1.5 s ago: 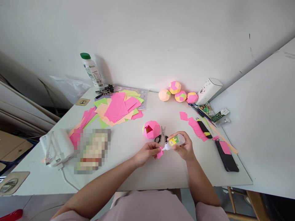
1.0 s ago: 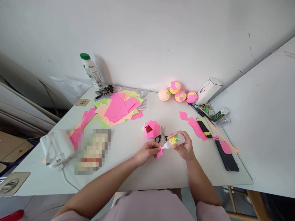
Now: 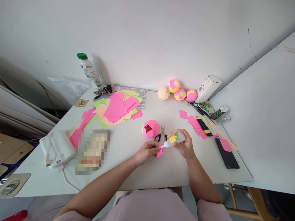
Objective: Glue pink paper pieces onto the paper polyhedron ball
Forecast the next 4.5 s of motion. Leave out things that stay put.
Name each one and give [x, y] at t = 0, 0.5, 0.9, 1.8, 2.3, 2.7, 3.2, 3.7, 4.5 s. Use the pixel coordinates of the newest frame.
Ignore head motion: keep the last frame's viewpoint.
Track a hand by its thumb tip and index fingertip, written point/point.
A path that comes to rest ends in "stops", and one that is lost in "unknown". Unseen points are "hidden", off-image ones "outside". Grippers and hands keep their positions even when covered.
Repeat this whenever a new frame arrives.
small white glue bottle: [174, 139] [174, 140] [175, 140] [180, 140] [178, 140] [178, 139] [177, 139] [172, 143] [172, 142]
small folded pink paper piece: [159, 151] [159, 151] [160, 150] [159, 146] [158, 142] [159, 144] [156, 142] stops
left hand: [163, 148]/[160, 151] [162, 147]/[159, 149] [162, 146]/[160, 149] [159, 145]/[158, 150] [158, 142]/[158, 148] [160, 144]/[159, 150] [158, 142]/[155, 147] [159, 141]/[157, 144] [159, 141]/[157, 144]
right hand: [173, 143]/[174, 134] [173, 145]/[174, 136] [175, 144]/[176, 135] [186, 143]/[181, 134] [181, 143]/[178, 134] [181, 141]/[179, 133] [179, 142]/[179, 133] [169, 149]/[172, 137] [167, 150]/[170, 138]

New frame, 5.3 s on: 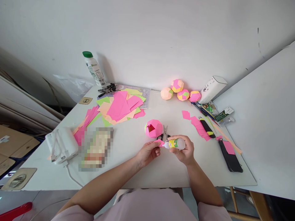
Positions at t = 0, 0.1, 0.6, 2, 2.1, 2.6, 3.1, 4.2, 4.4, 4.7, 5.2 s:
small white glue bottle: [175, 144] [175, 144] [175, 144] [174, 146] [173, 146] [177, 142] [180, 141] [178, 131] [178, 131] [174, 120] [167, 132]
pink and green paper ball with an opening: [154, 129] [154, 129] [154, 129] [154, 129] [154, 129] [154, 129] [154, 129] [158, 130] [158, 125] [159, 121] [152, 139]
small folded pink paper piece: [159, 143] [159, 143] [160, 143] [159, 142] [159, 143] [160, 143] [161, 144] [147, 126] [150, 129] [147, 124] [144, 125]
left hand: [162, 141]/[160, 145] [162, 141]/[160, 145] [162, 141]/[160, 145] [162, 141]/[160, 145] [162, 141]/[160, 145] [162, 142]/[160, 146] [163, 143]/[161, 148] [148, 126]/[152, 127] [150, 128]/[154, 123] [147, 123]/[151, 119] [143, 122]/[148, 125]
right hand: [170, 150]/[174, 139] [170, 150]/[174, 139] [170, 150]/[173, 139] [169, 152]/[173, 140] [168, 152]/[172, 140] [174, 146]/[178, 136] [178, 143]/[182, 135] [184, 129]/[180, 128] [186, 128]/[181, 127] [182, 116]/[177, 118] [173, 125]/[166, 127]

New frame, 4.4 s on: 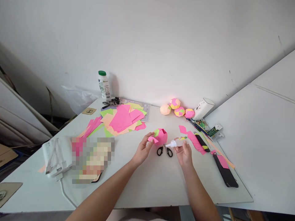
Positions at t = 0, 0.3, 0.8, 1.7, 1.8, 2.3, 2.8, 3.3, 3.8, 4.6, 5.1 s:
small white glue bottle: [177, 142] [173, 133] [167, 144] [175, 146] [174, 145] [171, 145] [174, 152] [175, 150] [175, 148] [172, 151] [175, 153]
pink and green paper ball with an opening: [160, 137] [160, 133] [154, 151] [156, 156] [156, 154] [157, 156] [155, 154] [155, 154] [156, 155] [157, 156] [158, 157]
small folded pink paper piece: [153, 140] [149, 135] [147, 136] [153, 141] [150, 138] [156, 145] [151, 140] [152, 140] [152, 142] [153, 144] [153, 146]
left hand: [153, 139]/[156, 135] [149, 135]/[152, 132] [146, 133]/[149, 137] [154, 141]/[157, 145] [150, 137]/[153, 141] [157, 145]/[160, 147] [152, 139]/[154, 143] stops
right hand: [185, 140]/[180, 139] [180, 129]/[175, 131] [173, 137]/[167, 139] [181, 139]/[174, 140] [180, 140]/[174, 139] [178, 140]/[172, 140] [174, 157]/[177, 147] [175, 153]/[179, 145] [181, 140]/[175, 143] [177, 142]/[172, 146] [179, 142]/[174, 147]

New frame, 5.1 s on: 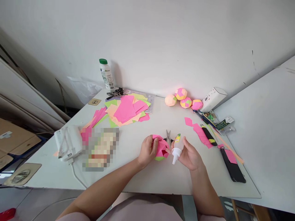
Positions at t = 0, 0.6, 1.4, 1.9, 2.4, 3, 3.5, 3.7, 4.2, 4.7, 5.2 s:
small white glue bottle: [178, 146] [182, 145] [184, 141] [180, 143] [178, 143] [177, 144] [187, 148] [186, 149] [184, 151] stops
pink and green paper ball with an opening: [161, 149] [161, 150] [166, 161] [168, 161] [162, 155] [163, 157] [166, 163] stops
small folded pink paper piece: [157, 138] [158, 138] [159, 138] [161, 147] [155, 135] [159, 139] [163, 145] stops
left hand: [157, 139]/[159, 140] [157, 139]/[160, 141] [160, 138]/[163, 142] [160, 148]/[164, 145] [154, 135]/[157, 137] [158, 140]/[162, 142] [162, 148]/[166, 148] stops
right hand: [183, 136]/[177, 140] [187, 135]/[181, 139] [186, 137]/[185, 136] [186, 135]/[182, 138] [185, 136]/[180, 140] [186, 137]/[180, 140] [186, 152]/[190, 142] [183, 155]/[188, 143] [182, 162]/[185, 145] stops

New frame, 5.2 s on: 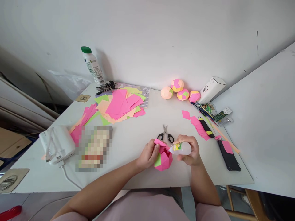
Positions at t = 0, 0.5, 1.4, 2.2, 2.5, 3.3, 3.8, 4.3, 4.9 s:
small white glue bottle: [181, 149] [180, 149] [179, 149] [177, 151] [177, 151] [179, 147] [177, 140] [187, 126] [193, 124]
right hand: [178, 161]/[181, 143] [177, 162]/[180, 144] [177, 161]/[180, 143] [173, 164]/[177, 146] [173, 163]/[177, 145] [177, 158]/[180, 141] [174, 144]/[179, 135] [195, 124]/[191, 128] [187, 127]/[192, 123]

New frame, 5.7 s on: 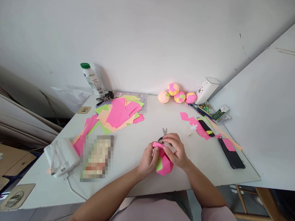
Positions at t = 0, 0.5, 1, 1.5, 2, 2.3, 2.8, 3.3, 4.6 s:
pink and green paper ball with an opening: [165, 163] [163, 163] [166, 148] [166, 154] [160, 143] stops
small folded pink paper piece: [158, 145] [171, 140] [177, 136] [172, 136] [177, 140] [168, 147] [172, 142] [174, 143] [169, 142]
left hand: [158, 147]/[161, 146] [164, 172]/[167, 141] [167, 155]/[163, 140] [166, 167]/[167, 141] [164, 149]/[161, 134] stops
right hand: [166, 146]/[163, 142] [172, 139]/[172, 143] [177, 133]/[177, 137] [174, 134]/[174, 138] [181, 140]/[178, 142] [170, 149]/[169, 150] [176, 143]/[173, 144] [177, 144]/[174, 145] [171, 139]/[169, 142]

